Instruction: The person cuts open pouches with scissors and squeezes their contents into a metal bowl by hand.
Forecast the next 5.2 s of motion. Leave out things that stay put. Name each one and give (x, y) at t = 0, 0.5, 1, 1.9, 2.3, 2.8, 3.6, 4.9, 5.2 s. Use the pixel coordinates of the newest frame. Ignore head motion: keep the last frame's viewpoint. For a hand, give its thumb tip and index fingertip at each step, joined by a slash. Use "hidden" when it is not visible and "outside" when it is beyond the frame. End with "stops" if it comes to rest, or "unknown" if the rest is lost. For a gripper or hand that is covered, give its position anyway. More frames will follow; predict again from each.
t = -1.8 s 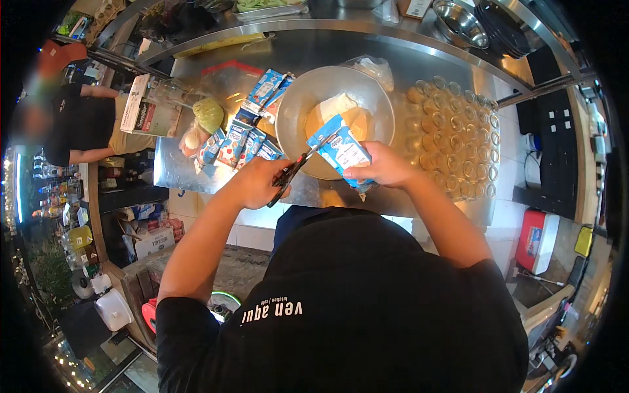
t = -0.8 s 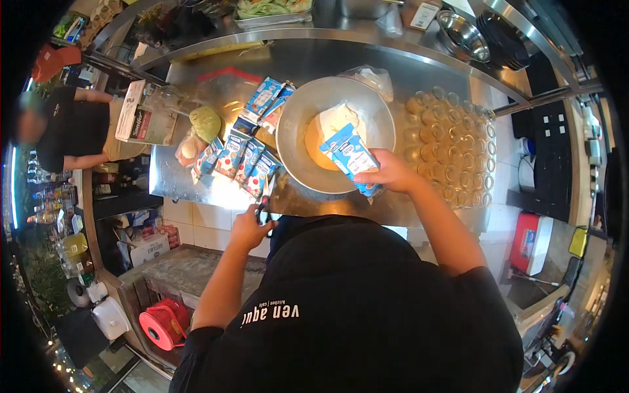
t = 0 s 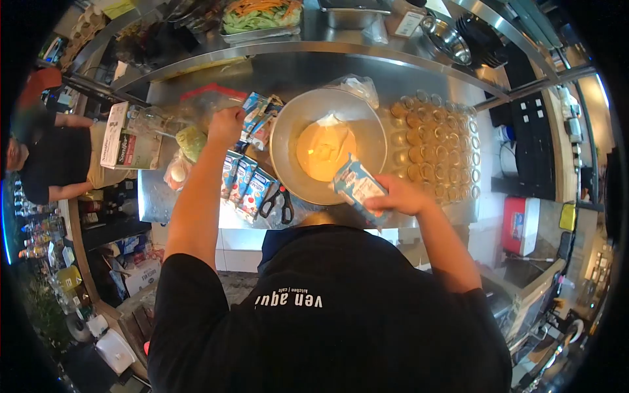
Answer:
blue and white cream pouch: (361, 190) (339, 157) (335, 147) (320, 142) (327, 141) (332, 150) (330, 158) (342, 170) (338, 160)
left hand: (245, 115)/(244, 114) (341, 185)/(333, 196) (335, 166)/(340, 174) (336, 165)/(335, 173) (333, 165)/(336, 171) (336, 158)/(340, 160) (330, 148)/(339, 155) (344, 165)/(344, 165) (344, 160)/(340, 157)
right hand: (364, 208)/(355, 193) (345, 169)/(337, 164) (341, 173)/(343, 181) (337, 164)/(338, 172) (333, 171)/(337, 177) (342, 156)/(338, 167) (339, 161)/(342, 173) (344, 163)/(338, 168) (345, 158)/(341, 166)

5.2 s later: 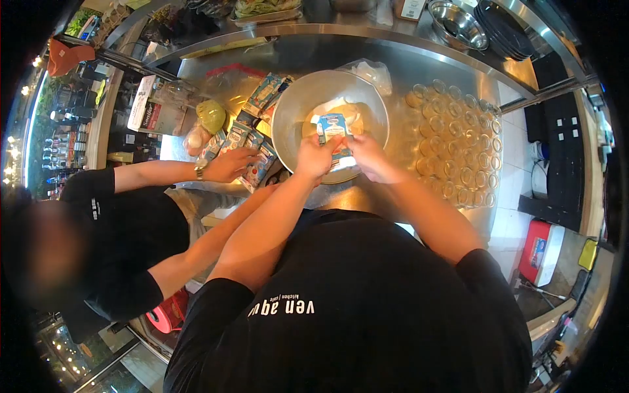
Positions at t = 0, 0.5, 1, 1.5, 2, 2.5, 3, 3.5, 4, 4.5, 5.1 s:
blue and white cream pouch: (335, 140) (339, 143) (335, 143) (334, 147) (340, 145) (335, 145) (328, 143) (305, 149) (325, 145) (357, 150) (356, 151)
blue and white cream pouch: (252, 143) (252, 143) (252, 143) (252, 143) (252, 143) (252, 143) (252, 143) (252, 143) (252, 143) (244, 147) (238, 149)
left hand: (339, 139)/(337, 137) (332, 132)/(337, 134) (327, 129)/(334, 131) (328, 122)/(331, 129) (333, 125)/(329, 136) (326, 118)/(326, 129) (318, 119)/(316, 134) (318, 125)/(305, 127) (323, 129)/(317, 125) (254, 130)/(240, 119) (245, 164)/(232, 149)
right hand: (344, 139)/(339, 146) (343, 131)/(339, 138) (340, 128)/(336, 135) (335, 129)/(336, 131) (341, 119)/(346, 131) (339, 125)/(345, 139) (337, 120)/(339, 137) (317, 139)/(310, 155) (335, 126)/(326, 141) (362, 117)/(353, 126) (364, 119)/(359, 128)

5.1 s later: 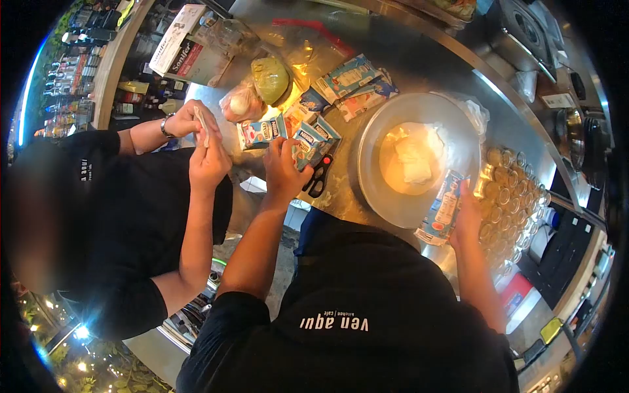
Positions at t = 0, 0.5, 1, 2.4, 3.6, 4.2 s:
blue and white cream pouch: (441, 207) (437, 207) (433, 208) (432, 210) (436, 219) (405, 183)
blue and white cream pouch: (306, 145) (320, 137) (335, 153) (333, 159) stops
flat blue and white pouch: (261, 133) (261, 133) (261, 133) (269, 122) (352, 25) (373, 33)
flat dark blue pouch: (306, 107) (306, 107) (306, 107) (277, 113) (377, 33) (336, 45)
left hand: (307, 165)/(297, 143) (322, 159)/(312, 131) (337, 177)/(323, 144) (273, 138)/(260, 112) (370, 46)/(369, 18) (437, 184)/(425, 186)
right hand: (464, 182)/(452, 182) (463, 184)/(450, 184) (460, 189)/(446, 191) (447, 211)/(443, 201) (468, 227)/(465, 216) (445, 179)/(433, 186)

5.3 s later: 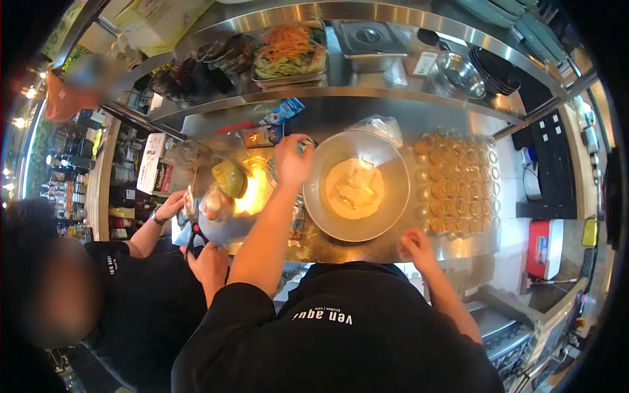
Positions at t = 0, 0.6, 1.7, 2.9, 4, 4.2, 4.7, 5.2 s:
blue and white cream pouch: (304, 147) (289, 163) stops
blue and white cream pouch: (297, 220) (297, 220) (319, 240) (284, 258) (365, 194) (365, 189) (361, 189) (364, 194)
left hand: (308, 147)/(304, 139) (329, 161)/(326, 152) (333, 259)/(301, 248) (304, 268)/(288, 246) (379, 218)/(376, 213) (377, 210)/(376, 207) (357, 197)/(364, 209) (363, 187)/(371, 200)
right hand: (403, 238)/(405, 236) (441, 297)/(442, 297) (367, 248)/(362, 239) (268, 193)/(268, 185) (380, 210)/(378, 216) (380, 203)/(375, 213) (366, 196)/(363, 206) (369, 187)/(370, 201)

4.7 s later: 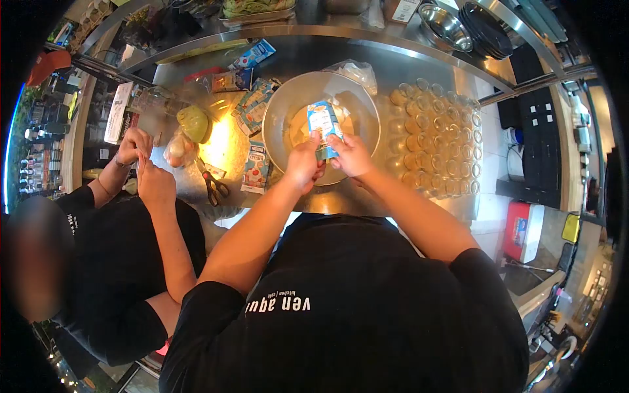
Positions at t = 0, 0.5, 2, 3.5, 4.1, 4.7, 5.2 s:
blue and white cream pouch: (324, 128) (329, 135) (334, 142) (332, 132) (334, 134) (327, 134) (327, 134)
left hand: (319, 135)/(326, 149) (327, 125)/(335, 141) (323, 121)/(324, 136) (328, 148)/(331, 158) (331, 145)/(334, 149) (334, 146)/(335, 145) (324, 139)/(329, 145)
right hand: (329, 134)/(326, 147) (335, 127)/(336, 143) (335, 125)/(336, 137) (342, 140)/(342, 156) (338, 139)/(334, 146) (334, 135)/(331, 138) (329, 135)/(323, 137)

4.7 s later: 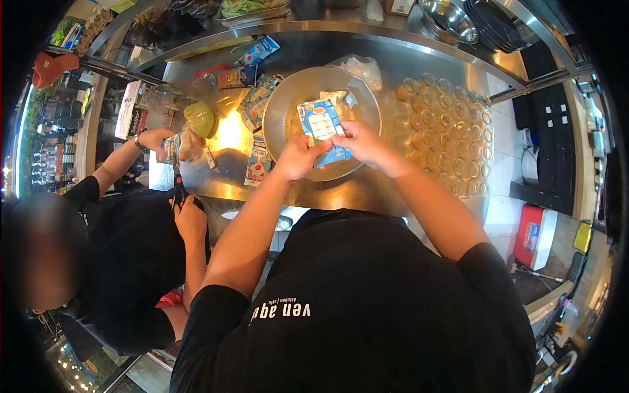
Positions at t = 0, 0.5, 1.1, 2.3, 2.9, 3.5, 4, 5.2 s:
blue and white cream pouch: (323, 130) (324, 130) (327, 126) (326, 134) (333, 137) (332, 137) (329, 137) (337, 148)
blue and white cream pouch: (171, 147) (171, 147) (171, 147) (171, 147) (203, 134) (292, 130) (302, 112) (338, 91)
left hand: (330, 142)/(332, 141) (320, 135)/(326, 141) (325, 129)/(324, 138) (320, 127)/(320, 135) (234, 137)/(206, 139) (302, 148)/(308, 143) (319, 126)/(314, 131) (331, 120)/(323, 129)
right hand: (330, 131)/(328, 134) (324, 132)/(319, 133) (334, 121)/(337, 129) (328, 124)/(324, 131) (337, 121)/(337, 131) (342, 124)/(334, 130) (330, 115)/(333, 126) (337, 114)/(332, 124)

